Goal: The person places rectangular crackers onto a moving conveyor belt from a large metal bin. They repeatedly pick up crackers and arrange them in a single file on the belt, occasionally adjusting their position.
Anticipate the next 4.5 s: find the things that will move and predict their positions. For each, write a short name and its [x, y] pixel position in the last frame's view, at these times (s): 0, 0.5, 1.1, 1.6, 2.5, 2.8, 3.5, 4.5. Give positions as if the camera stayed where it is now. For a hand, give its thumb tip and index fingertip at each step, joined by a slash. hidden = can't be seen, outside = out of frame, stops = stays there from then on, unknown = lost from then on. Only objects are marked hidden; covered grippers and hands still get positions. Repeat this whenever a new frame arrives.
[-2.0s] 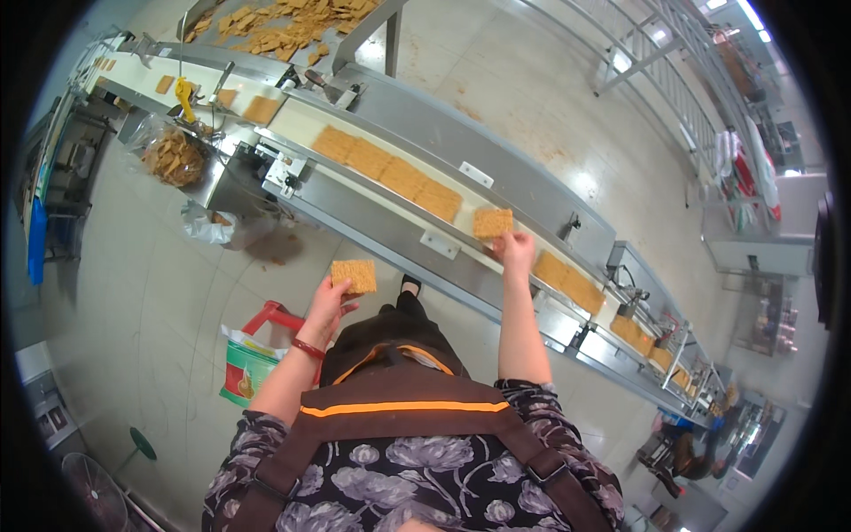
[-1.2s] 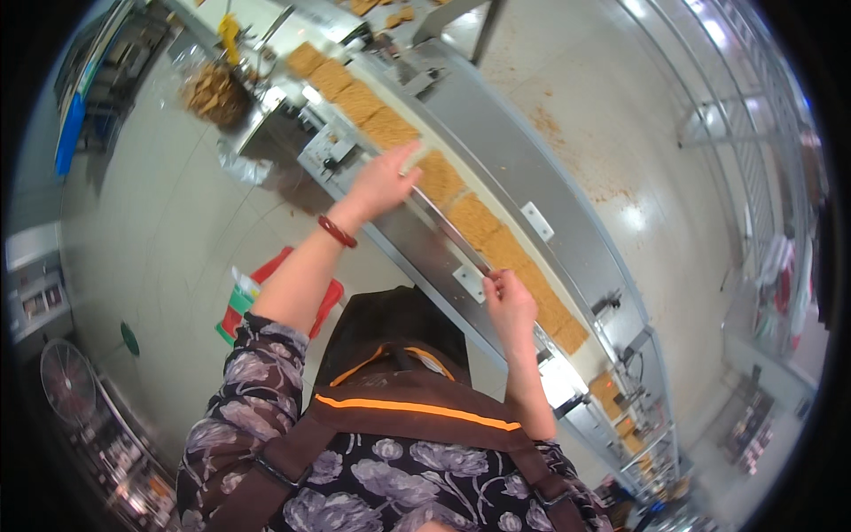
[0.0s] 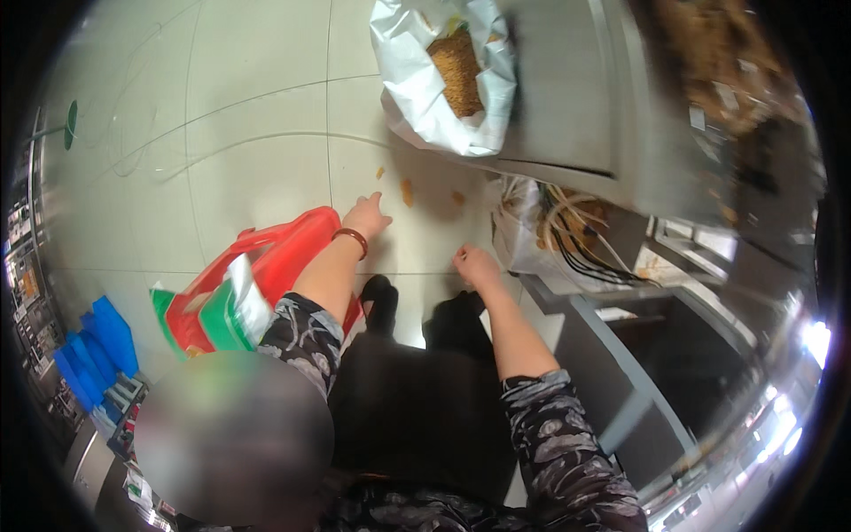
long cracker fragment: [407, 192] hidden hidden [412, 289] [401, 282] [397, 283] [547, 531] [647, 481]
small cracker fragment: [457, 198] [457, 198] [457, 198] [457, 198] [459, 241] [449, 260] hidden hidden
left hand: [389, 220]/[377, 194] [403, 197]/[397, 179] [416, 232]/[417, 235] [420, 261]/[428, 268] [409, 258]/[407, 271] [401, 255]/[404, 265] [579, 502]/[565, 512] [674, 459]/[662, 463]
right hand: [456, 257]/[461, 257] [452, 218]/[457, 207] [441, 263]/[447, 260] [429, 270]/[434, 267] [455, 241]/[463, 238] [448, 256]/[454, 254] outside [611, 523]/[607, 517]

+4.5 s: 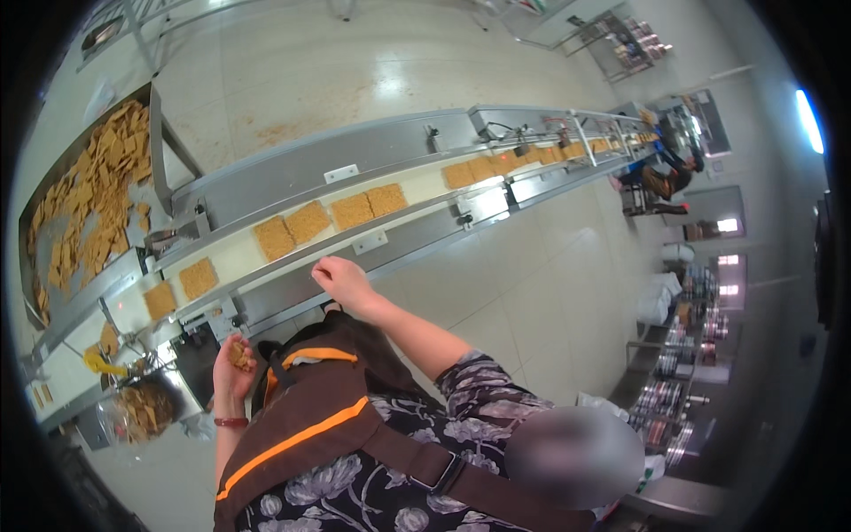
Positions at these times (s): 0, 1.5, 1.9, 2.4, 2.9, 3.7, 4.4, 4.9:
long cracker fragment: [241, 356] [189, 388] [121, 430] hidden hidden hidden hidden hidden
handful of broken crackers: hidden hidden hidden hidden hidden [139, 228] [116, 191] [98, 422]
left hand: [229, 337]/[236, 337] [170, 377]/[175, 373] [103, 419]/[106, 415] [125, 450]/[121, 452] [164, 313]/[150, 293] [144, 242]/[118, 212] [102, 197]/[108, 191] [96, 437]/[92, 421]
right hand: [319, 271]/[320, 270] [352, 200]/[355, 200] [292, 244]/[295, 242] [233, 302]/[235, 299] [194, 285]/[192, 272] [154, 227]/[144, 189] [116, 211]/[117, 184] [108, 426]/[88, 407]

